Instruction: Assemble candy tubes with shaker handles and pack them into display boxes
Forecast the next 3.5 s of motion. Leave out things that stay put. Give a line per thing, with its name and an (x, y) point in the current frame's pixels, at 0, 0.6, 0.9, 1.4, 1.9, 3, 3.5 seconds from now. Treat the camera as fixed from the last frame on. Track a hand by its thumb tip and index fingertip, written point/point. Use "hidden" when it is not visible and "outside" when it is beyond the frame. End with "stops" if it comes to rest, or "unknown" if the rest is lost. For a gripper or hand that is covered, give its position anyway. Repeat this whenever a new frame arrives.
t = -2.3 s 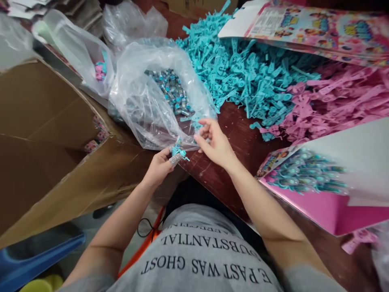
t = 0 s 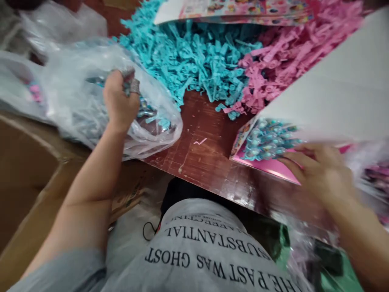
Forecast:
blue shaker handle: hidden hidden hidden (138, 115) (134, 149) (137, 158) (139, 157)
blue-capped candy tube: hidden hidden hidden hidden (153, 133) (138, 150) (137, 149)
blue-capped candy tube: hidden hidden hidden hidden hidden (143, 124) (150, 127)
left hand: (145, 82)/(133, 73) (205, 88)/(196, 88) (193, 100)/(192, 90) (142, 120)/(144, 123) (130, 151)/(126, 152) (137, 160)/(142, 160) (144, 161)/(147, 159)
right hand: (279, 157)/(280, 157) (281, 154)/(278, 150) (286, 156)/(296, 142) (165, 119)/(160, 113) (148, 134)/(143, 129) (139, 127)/(142, 128) (147, 135)/(145, 126)

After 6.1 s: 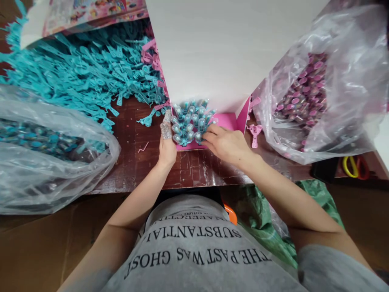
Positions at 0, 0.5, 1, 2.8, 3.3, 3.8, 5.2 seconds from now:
pink shaker handle: hidden hidden hidden (158, 129) (153, 133) (151, 150) (213, 174)
pink-capped candy tube: hidden hidden hidden (309, 122) (267, 140) (242, 155) (221, 172)
right hand: (202, 142)/(204, 139) (222, 112)/(208, 99) (206, 129)/(209, 97) (267, 133)/(263, 113) (259, 146)/(261, 135) (243, 160)/(240, 150) (225, 176)/(216, 169)

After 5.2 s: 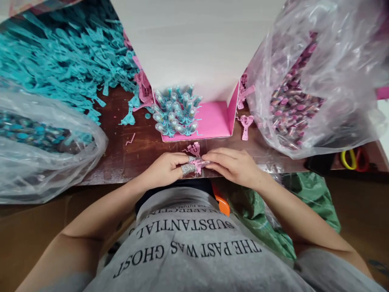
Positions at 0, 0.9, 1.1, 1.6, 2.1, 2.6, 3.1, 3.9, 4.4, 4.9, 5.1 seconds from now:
pink shaker handle: (197, 165) (210, 149) (213, 148) (214, 146) (213, 150) (244, 108) (203, 98) (202, 96) (207, 95) stops
pink-capped candy tube: (205, 163) (220, 138) (222, 137) (227, 138) (228, 141) (269, 102) (205, 91) hidden hidden hidden hidden
pink-capped candy tube: hidden (286, 104) (234, 144) (231, 150) (234, 152) (272, 109) hidden hidden hidden hidden hidden
pink shaker handle: (194, 149) (194, 149) (194, 149) (194, 149) (194, 149) (194, 149) (194, 149) (196, 147) (188, 155) (198, 156) (210, 158)
pink-capped candy tube: hidden hidden hidden hidden hidden hidden hidden hidden (281, 116) (235, 147) (223, 154)
left hand: (191, 167)/(196, 175) (221, 154)/(216, 144) (222, 154)/(214, 149) (222, 152)/(217, 151) (218, 154)/(215, 151) (190, 112)/(184, 103) (179, 118)/(180, 104) (204, 166)/(209, 155) (190, 159)/(195, 153) (192, 160)/(196, 150) (206, 156)/(213, 151)
right hand: (208, 167)/(200, 160) (274, 107)/(273, 99) (240, 150)/(229, 139) (228, 157)/(224, 148) (230, 162)/(228, 138) (255, 110)/(255, 101) (207, 96)/(204, 94) (206, 97)/(202, 92) (283, 117)/(283, 115) (238, 152)/(233, 143) (224, 159)/(219, 153)

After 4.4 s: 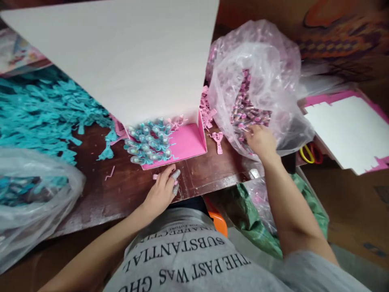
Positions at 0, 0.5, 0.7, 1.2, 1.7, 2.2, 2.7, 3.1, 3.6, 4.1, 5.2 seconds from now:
pink shaker handle: (170, 178) (179, 178) (189, 179) (190, 182) (184, 184) (184, 177) (186, 179) (191, 183) (191, 164) (190, 126) (190, 120)
pink-capped candy tube: (244, 129) (207, 166) (198, 175) (198, 181) (191, 174) (189, 167) (197, 169) (200, 177) (201, 147) (196, 120) hidden
pink-capped candy tube: hidden hidden hidden hidden hidden (222, 155) (200, 182) (202, 184) (210, 162) hidden hidden
left hand: (173, 182)/(177, 175) (173, 183)/(177, 172) (184, 178)/(191, 172) (185, 183)/(191, 180) (181, 180)/(185, 177) (192, 183)/(189, 182) (188, 182)/(187, 184) (185, 183)/(184, 188) (195, 169)/(192, 176) (164, 135)/(167, 129) (101, 116)/(97, 107)
right hand: (245, 130)/(246, 128) (210, 170)/(205, 162) (199, 179)/(195, 174) (200, 183)/(195, 179) (223, 149)/(222, 143) (222, 160)/(218, 154) (200, 186)/(196, 181) (198, 176)/(203, 190) (219, 157)/(206, 135) (192, 126)/(193, 121) (207, 123)/(207, 107)

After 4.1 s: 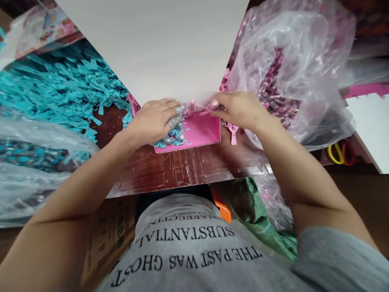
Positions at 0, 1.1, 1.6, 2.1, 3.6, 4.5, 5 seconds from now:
pink shaker handle: hidden hidden (133, 116) (168, 158) (200, 161) (207, 159) (210, 163)
pink-capped candy tube: hidden hidden (271, 122) (264, 123) (206, 151) (214, 150) (221, 159)
pink-capped candy tube: hidden hidden hidden hidden (266, 119) (230, 163) (221, 167)
left hand: (180, 118)/(183, 113) (121, 92)/(117, 84) (135, 92)/(119, 87) (176, 164)/(182, 165) (207, 166)/(204, 164) (216, 166)/(211, 162) (209, 166)/(208, 163)
right hand: (209, 111)/(211, 106) (226, 108)/(228, 90) (267, 122)/(267, 117) (256, 128)/(254, 124) (262, 126)/(263, 113) (237, 164)/(228, 154) (224, 162)/(222, 172)

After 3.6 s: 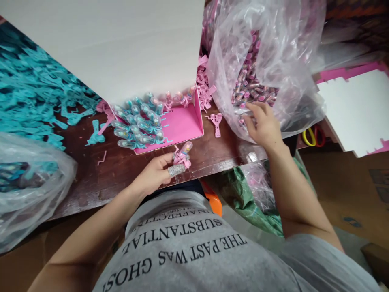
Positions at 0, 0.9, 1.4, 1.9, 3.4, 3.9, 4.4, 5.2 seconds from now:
pink shaker handle: (182, 159) (189, 156) (191, 160) (194, 124) (169, 106) stops
pink-capped candy tube: (187, 148) (195, 146) (203, 155) (212, 118) hidden hidden hidden hidden
pink-capped candy tube: (245, 109) (212, 157) (203, 163) (215, 122) hidden hidden hidden hidden
pink shaker handle: hidden hidden hidden hidden (92, 115) (112, 139) (131, 162) (188, 158)
pink-capped candy tube: hidden hidden hidden hidden hidden (260, 104) (226, 120) (194, 156)
left hand: (188, 164)/(187, 161) (197, 163)/(193, 159) (190, 164)/(190, 161) (156, 133)/(155, 132) (48, 88)/(57, 85) unknown
right hand: (242, 116)/(241, 103) (218, 158)/(209, 149) (204, 159)/(205, 168) (192, 129)/(189, 122) (205, 102)/(209, 78) (254, 104)/(255, 97) (225, 126)/(223, 112) (190, 154)/(193, 157)

